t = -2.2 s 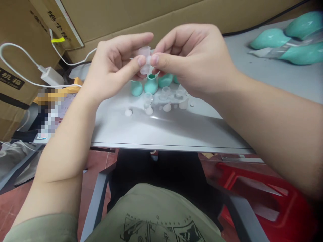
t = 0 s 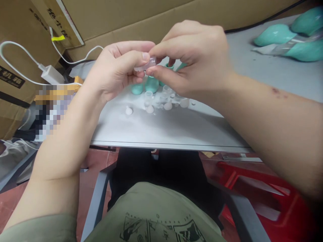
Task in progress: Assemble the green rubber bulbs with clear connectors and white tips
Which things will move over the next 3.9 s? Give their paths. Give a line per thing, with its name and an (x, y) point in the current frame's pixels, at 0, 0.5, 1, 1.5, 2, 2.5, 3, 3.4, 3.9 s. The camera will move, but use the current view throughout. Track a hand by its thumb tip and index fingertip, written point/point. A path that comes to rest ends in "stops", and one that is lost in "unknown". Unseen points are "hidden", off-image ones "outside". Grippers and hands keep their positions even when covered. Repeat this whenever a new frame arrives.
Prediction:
clear plastic connector: (146, 65) (146, 63) (156, 42) (162, 42) (166, 45) (163, 54) (156, 58) (156, 57) (154, 63)
green rubber bulb: (137, 88) (137, 88) (137, 88) (137, 84) (126, 60) (135, 69) (137, 73) (134, 67) (133, 69)
left hand: (151, 57)/(156, 49) (149, 57)/(154, 49) (146, 47)/(146, 31) (141, 89)/(142, 85) (145, 54)/(135, 58) (148, 74)/(141, 75) (147, 76)/(140, 80) (149, 72)/(138, 73) (147, 74)/(141, 76)
right hand: (145, 67)/(140, 65) (144, 67)/(140, 66) (158, 47)/(150, 52) (153, 48)/(162, 43) (172, 48)/(162, 44) (171, 50)/(160, 49) (152, 62)/(155, 57) (147, 68)/(159, 57) (149, 76)/(158, 64)

